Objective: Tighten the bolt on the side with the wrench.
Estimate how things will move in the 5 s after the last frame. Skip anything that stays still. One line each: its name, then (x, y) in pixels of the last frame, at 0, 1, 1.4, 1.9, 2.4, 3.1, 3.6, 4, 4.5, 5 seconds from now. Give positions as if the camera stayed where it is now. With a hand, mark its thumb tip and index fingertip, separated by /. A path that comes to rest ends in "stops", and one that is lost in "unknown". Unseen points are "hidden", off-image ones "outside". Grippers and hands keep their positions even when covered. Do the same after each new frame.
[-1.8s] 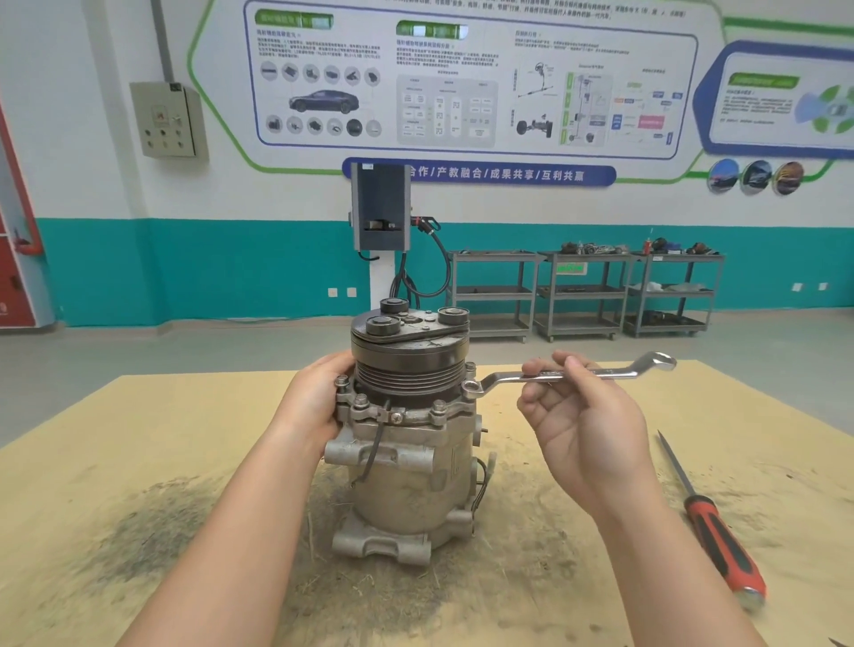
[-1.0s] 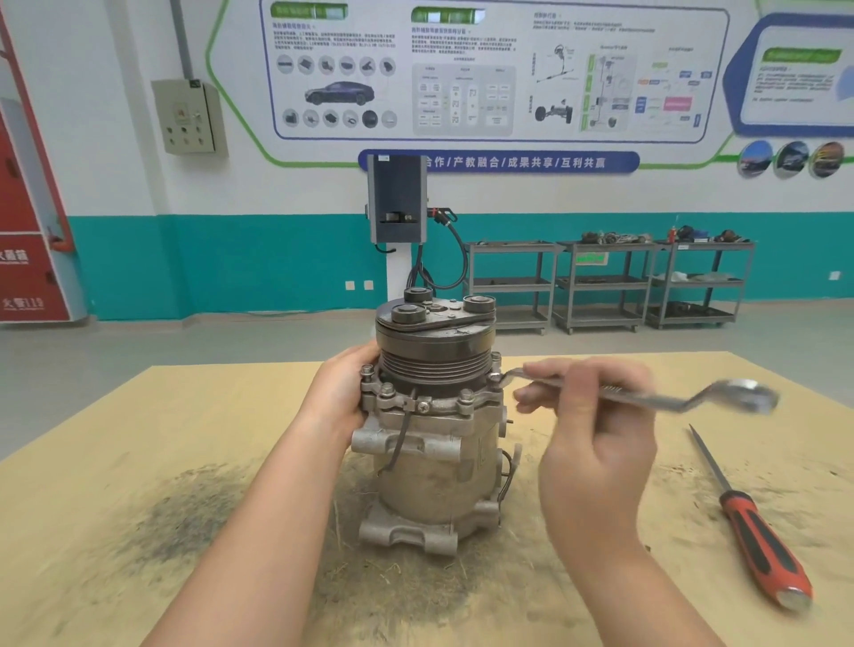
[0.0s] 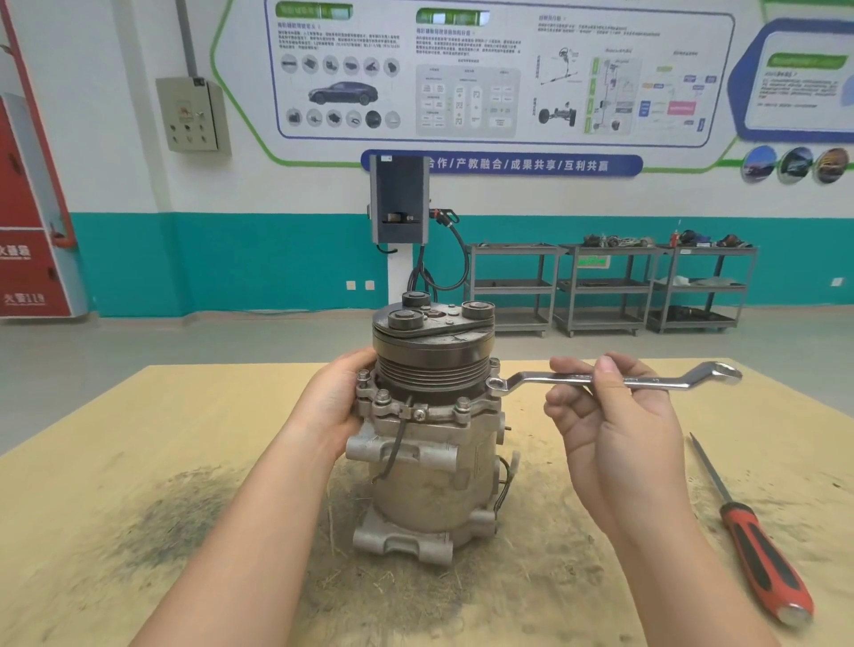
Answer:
silver offset ring wrench: (611, 382) (486, 455) (630, 376) (595, 431) (645, 379) (553, 456) (437, 444) (432, 439) (430, 437) (402, 460)
metal AC compressor with pulley: (430, 430) (430, 431) (430, 432) (431, 432) (430, 431) (426, 427) (420, 430) (413, 440) stops
left hand: (386, 351)/(400, 360) (390, 342)/(408, 355) (388, 341)/(403, 353) (383, 347)/(394, 353) (381, 349)/(392, 352) (381, 339)/(401, 353) (383, 364)/(400, 360) (377, 374)/(377, 355) (360, 380)/(376, 367) (366, 376)/(378, 366)
right hand: (604, 358)/(608, 359) (454, 417)/(451, 400) (614, 353)/(587, 357) (541, 384)/(512, 388) (633, 354)/(608, 354) (513, 402)/(488, 397) (435, 412)/(429, 414) (443, 419)/(423, 417) (431, 402)/(421, 390) (417, 388)/(411, 374)

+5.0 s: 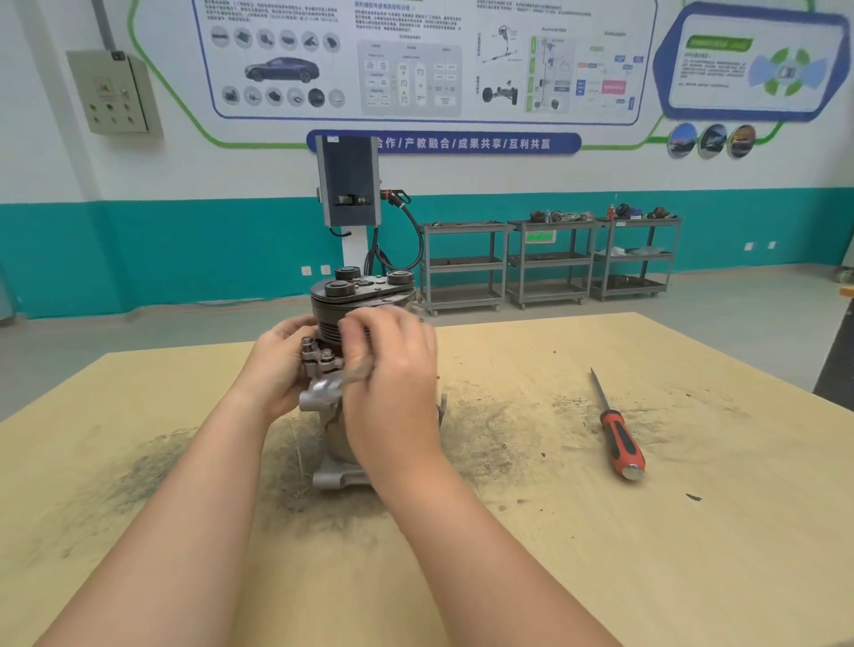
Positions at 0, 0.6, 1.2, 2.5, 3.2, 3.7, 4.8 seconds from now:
silver offset ring wrench: (344, 378) (495, 316) (477, 317) (491, 317) (405, 392) (503, 323) (503, 335)
right hand: (351, 325)/(348, 317) (499, 296)/(490, 297) (479, 305)/(474, 303) (502, 299)/(489, 306) (385, 366)/(388, 352) (515, 309)/(493, 307) (518, 320)/(498, 323)

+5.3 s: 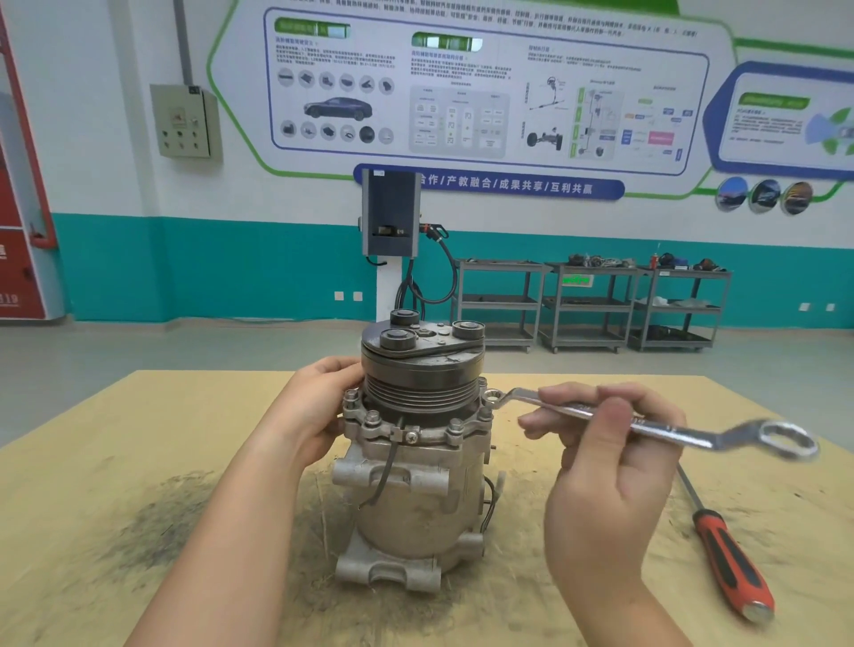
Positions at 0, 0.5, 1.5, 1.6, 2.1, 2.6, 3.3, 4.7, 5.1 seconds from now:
silver offset ring wrench: (634, 424) (588, 397) (563, 460) (635, 413) (577, 393) (533, 488) (599, 403) (592, 456) (615, 423)
left hand: (373, 367)/(378, 370) (377, 361)/(383, 372) (371, 368)/(380, 372) (372, 368)/(383, 374) (372, 359)/(379, 370) (372, 362)/(384, 375) (370, 374)/(375, 375) (340, 380)/(352, 382) (345, 393)/(336, 380)
right hand: (623, 390)/(607, 385) (597, 376)/(578, 379) (512, 422)/(491, 413) (612, 379)/(571, 387) (586, 372)/(566, 379) (492, 439)/(478, 433) (603, 379)/(566, 390) (560, 410)/(525, 414) (579, 385)/(551, 382)

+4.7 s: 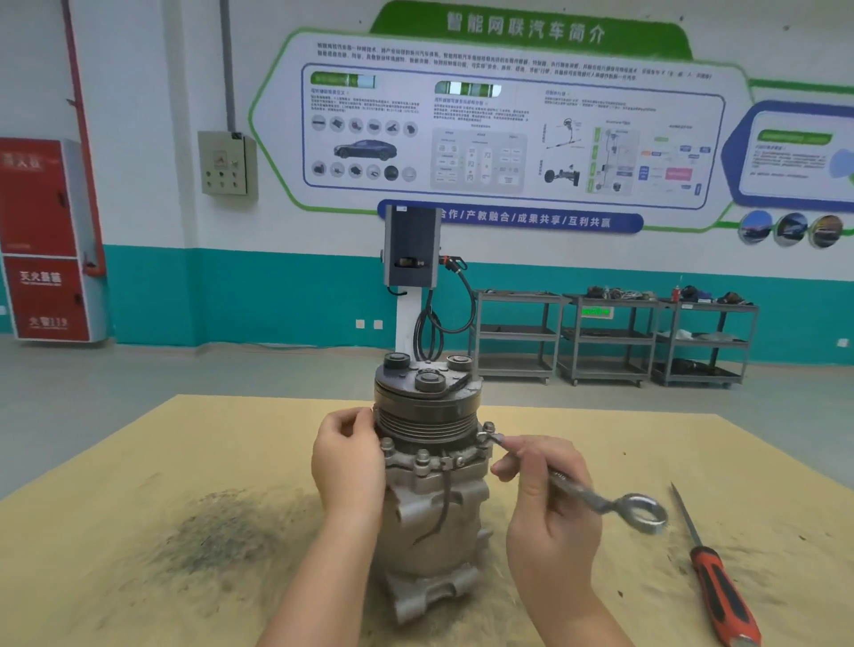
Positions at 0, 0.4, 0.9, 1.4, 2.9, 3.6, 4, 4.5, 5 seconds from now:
silver offset ring wrench: (566, 483) (591, 456) (572, 428) (547, 475) (586, 432) (514, 477) (614, 419) (564, 415) (548, 417)
left hand: (360, 409)/(370, 412) (364, 422)/(357, 410) (359, 407)/(369, 411) (361, 415)/(360, 409) (351, 410)/(360, 408) (348, 404)/(379, 393) stops
right hand: (540, 443)/(512, 445) (563, 421)/(537, 419) (566, 410)/(552, 412) (510, 439)/(493, 436) (570, 410)/(564, 403) (477, 444)/(472, 443) (605, 398)/(610, 387) (565, 401)/(562, 395) (552, 397)/(549, 403)

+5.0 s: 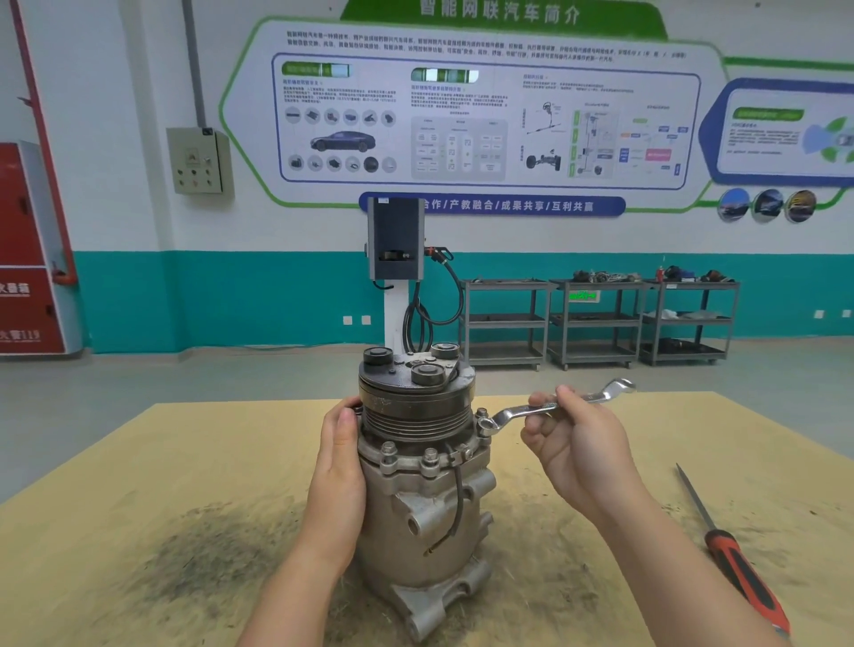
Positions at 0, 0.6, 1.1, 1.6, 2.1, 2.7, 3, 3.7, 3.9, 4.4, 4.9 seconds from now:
silver offset ring wrench: (554, 406) (595, 447) (579, 410) (539, 390) (538, 393) (563, 407) (559, 487) (559, 399) (573, 398) (604, 396) (567, 399)
right hand: (557, 385)/(554, 391) (586, 428)/(585, 432) (581, 389)/(573, 389) (534, 369)/(537, 367) (537, 375)/(542, 373) (570, 384)/(548, 388) (516, 456)/(500, 451) (554, 389)/(556, 382) (575, 377)/(569, 385) (588, 378)/(592, 373) (562, 389)/(566, 386)

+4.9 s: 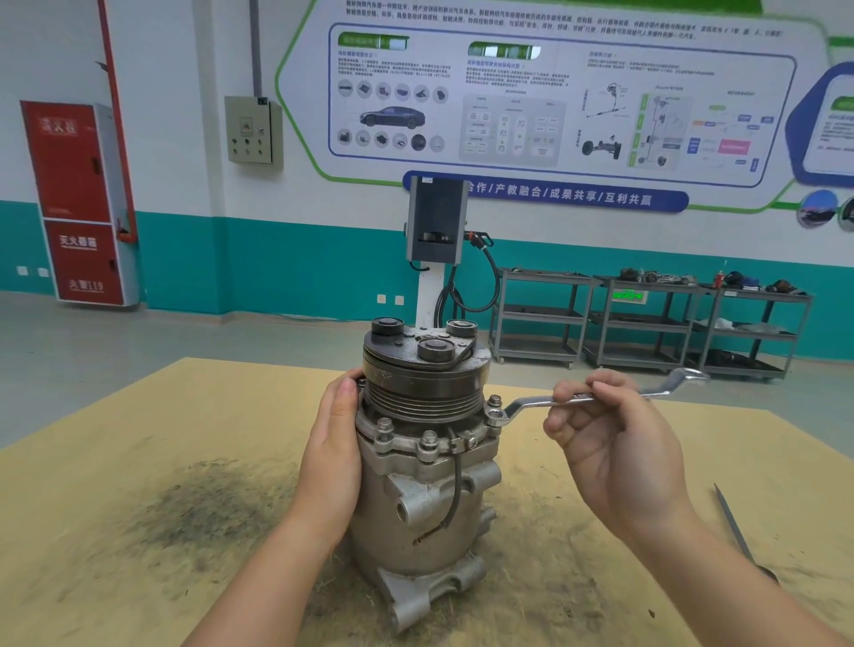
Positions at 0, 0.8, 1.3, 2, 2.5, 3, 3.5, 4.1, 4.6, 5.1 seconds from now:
silver offset ring wrench: (594, 398) (593, 391) (622, 414) (583, 397) (586, 406) (612, 404) (635, 405) (478, 519) (623, 397) (561, 536)
metal AC compressor with pulley: (423, 467) (423, 465) (422, 466) (422, 466) (422, 467) (437, 464) (441, 458) (443, 458) (438, 463) (436, 464)
left hand: (344, 383)/(377, 365) (344, 379)/(377, 368) (343, 379)/(375, 370) (344, 379)/(376, 369) (340, 382)/(377, 369) (380, 414)/(376, 392) (408, 403)/(407, 377) (413, 424)/(403, 382) (412, 410)/(399, 377) (394, 411)/(394, 377)
right hand: (591, 385)/(595, 382) (587, 375)/(589, 370) (623, 384)/(603, 391) (577, 380)/(576, 379) (588, 386)/(584, 392) (604, 389)/(609, 384) (626, 382)/(621, 381) (459, 464)/(467, 449) (602, 385)/(614, 371) (506, 471)/(507, 465)

